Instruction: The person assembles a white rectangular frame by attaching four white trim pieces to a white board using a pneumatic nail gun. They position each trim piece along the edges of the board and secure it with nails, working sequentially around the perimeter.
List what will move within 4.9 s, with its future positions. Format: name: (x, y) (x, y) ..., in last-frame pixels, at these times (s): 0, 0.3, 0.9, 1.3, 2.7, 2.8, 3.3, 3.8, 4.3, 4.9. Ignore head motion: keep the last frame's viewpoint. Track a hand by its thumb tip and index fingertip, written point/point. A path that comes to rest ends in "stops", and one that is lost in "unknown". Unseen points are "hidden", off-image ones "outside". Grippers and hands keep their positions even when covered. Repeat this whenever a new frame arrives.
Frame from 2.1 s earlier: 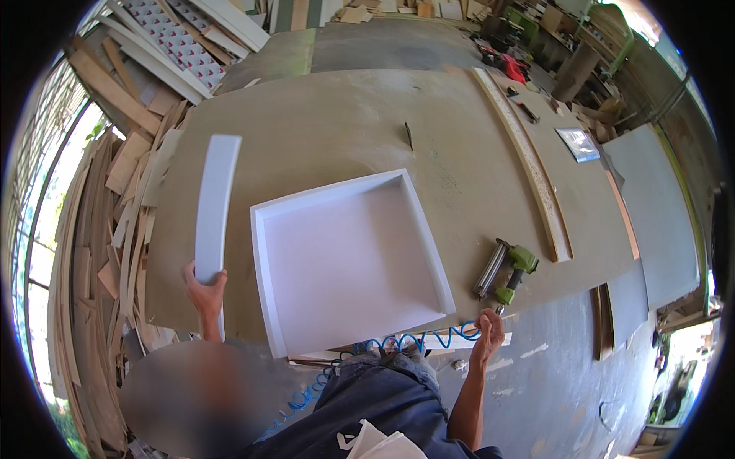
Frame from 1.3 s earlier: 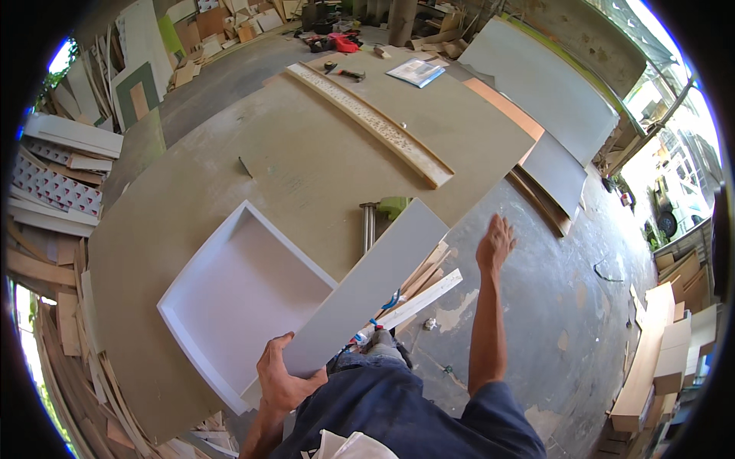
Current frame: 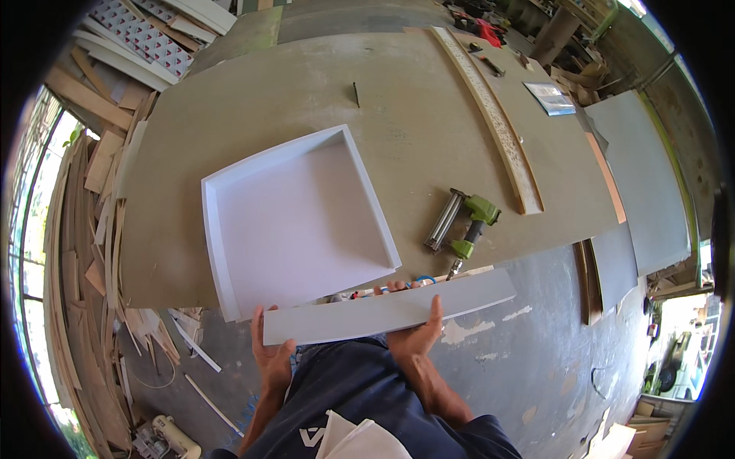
white trim strip: (388, 311) (346, 323) (323, 300) (320, 299) (320, 292) stops
left hand: (293, 340)/(265, 307) (247, 346)/(250, 333) (235, 321)/(239, 318) (233, 319)/(234, 319) (382, 262)/(393, 262) (381, 261)/(392, 262) (380, 259)/(390, 258) (379, 261)/(388, 260) stops
right hand: (438, 297)/(414, 285) (405, 296)/(388, 292) (403, 269)/(403, 264) (385, 277)/(396, 263) (363, 267)/(392, 267) stops

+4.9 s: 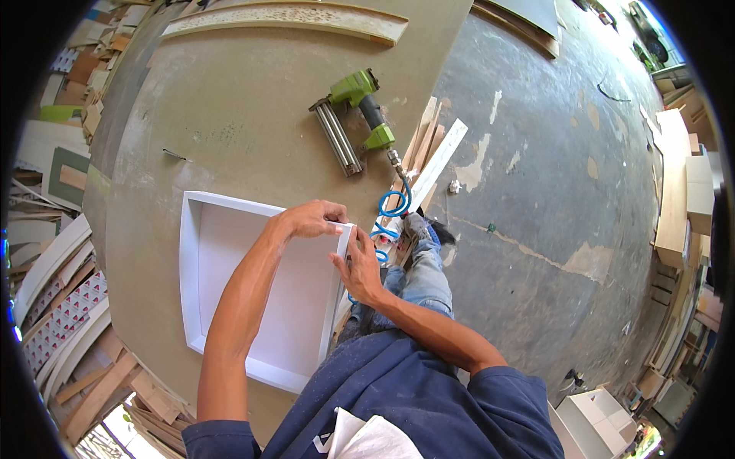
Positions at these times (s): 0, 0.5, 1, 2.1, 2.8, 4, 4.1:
green pneumatic nail gun: (354, 117) (354, 117) (353, 113) (401, 244) stops
right hand: (332, 257)/(352, 225) (336, 261)/(351, 230) (363, 127)/(381, 111) (404, 265)/(394, 251) stops

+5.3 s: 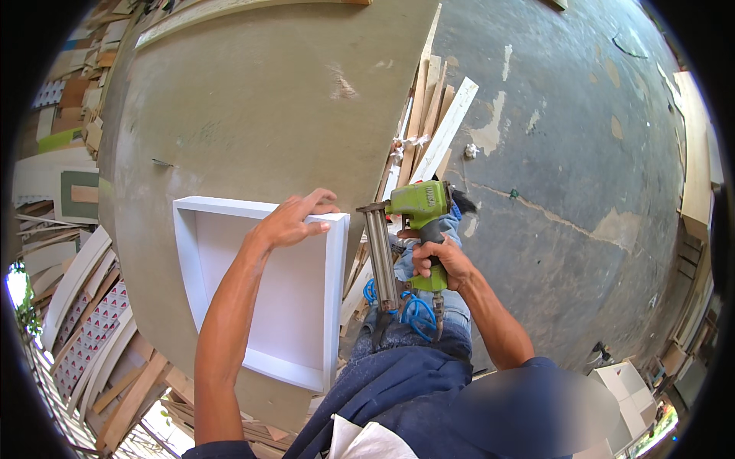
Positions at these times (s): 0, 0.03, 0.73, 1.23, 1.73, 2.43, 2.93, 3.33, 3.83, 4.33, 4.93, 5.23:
green pneumatic nail gun: (409, 232) (410, 232) (396, 232) stops

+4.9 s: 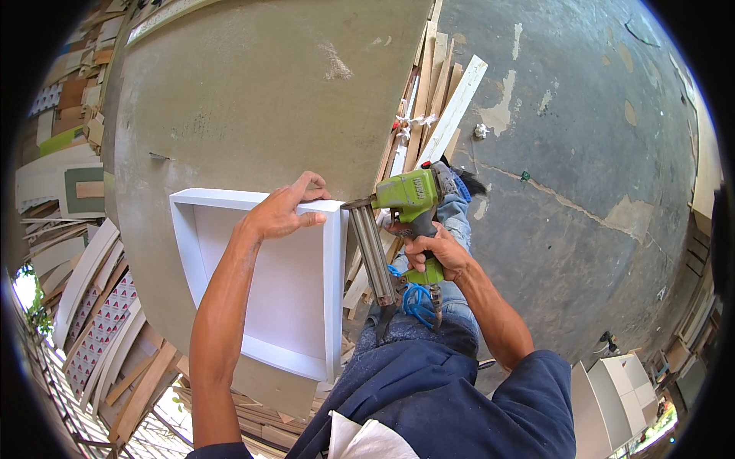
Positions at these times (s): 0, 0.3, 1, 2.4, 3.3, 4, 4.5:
white trim strip: (333, 293) (333, 293) (333, 292) (337, 278) (343, 273) (340, 259) (307, 207)
green pneumatic nail gun: (397, 224) (397, 224) (397, 223) (500, 256) (468, 250) (354, 270) (391, 264)
left hand: (329, 223)/(320, 186) (329, 223)/(321, 187) (327, 222)/(321, 187) (331, 377)/(310, 355) (340, 360)/(317, 345) (352, 350)/(348, 339) (374, 300)/(358, 289)
right hand: (410, 248)/(392, 230) (409, 249)/(392, 229) (409, 248)/(395, 230) (502, 250)/(504, 252) (437, 272)/(477, 251) (358, 296)/(359, 273) (395, 291)/(392, 259)

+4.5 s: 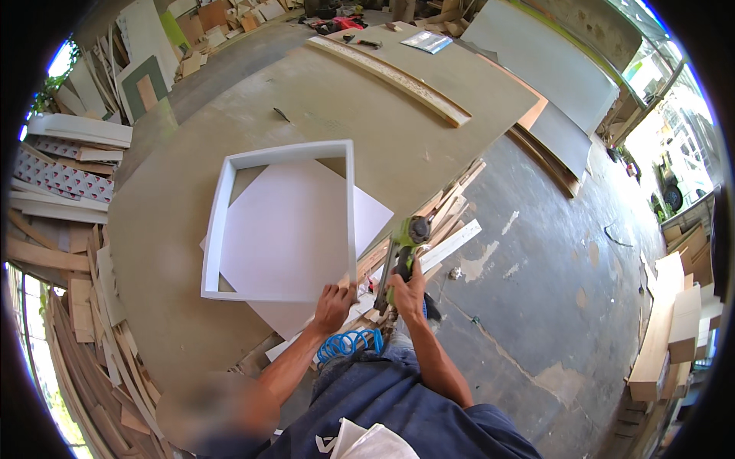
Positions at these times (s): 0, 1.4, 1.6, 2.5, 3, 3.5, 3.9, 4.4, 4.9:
white trim strip: (350, 216) (333, 179) (333, 178) (333, 182) (334, 189) stops
white three-sided frame: (283, 220) (279, 205) (279, 203) (287, 203) (289, 208) stops
left hand: (355, 301)/(352, 282) (356, 237)/(354, 226) (356, 240)/(354, 228) (351, 242)/(353, 228) stops
right hand: (393, 277)/(402, 255) (425, 269)/(419, 255) (420, 273)/(417, 261) (422, 259)/(403, 257) (419, 256)/(401, 255) (413, 255)/(398, 252) stops

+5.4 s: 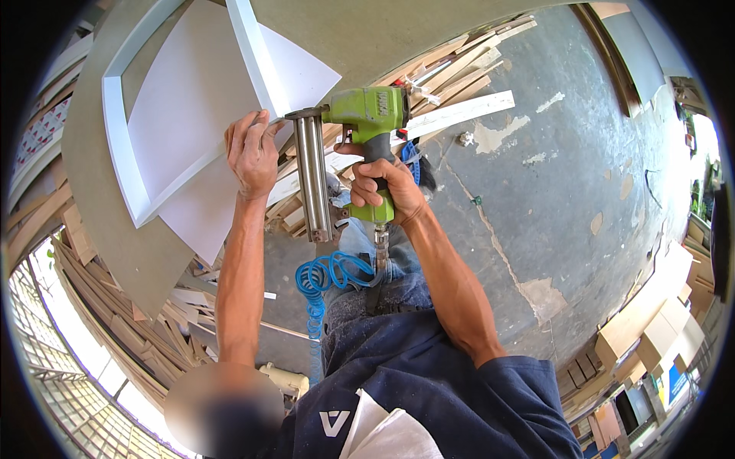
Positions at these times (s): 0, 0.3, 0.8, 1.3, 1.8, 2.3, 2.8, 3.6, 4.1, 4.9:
green pneumatic nail gun: (348, 146) (347, 147) (346, 149) (344, 150) (343, 151) (344, 149) (343, 152) (354, 159) (367, 157) (349, 145)
left hand: (274, 124)/(267, 114) (273, 123)/(268, 113) (275, 122)/(269, 113) (273, 123)/(268, 113) (274, 123)/(267, 113) (280, 123)/(256, 99) (278, 123)/(256, 101) (280, 122)/(254, 91) (277, 123)/(273, 87) (278, 122)/(276, 90)
right hand: (364, 166)/(340, 149) (362, 167)/(338, 150) (362, 171)/(338, 152) (359, 172)/(337, 155) (356, 175)/(336, 158) (357, 173)/(334, 154) (357, 174)/(335, 156) (363, 181)/(342, 164) (376, 179)/(356, 160) (361, 168)/(340, 150)

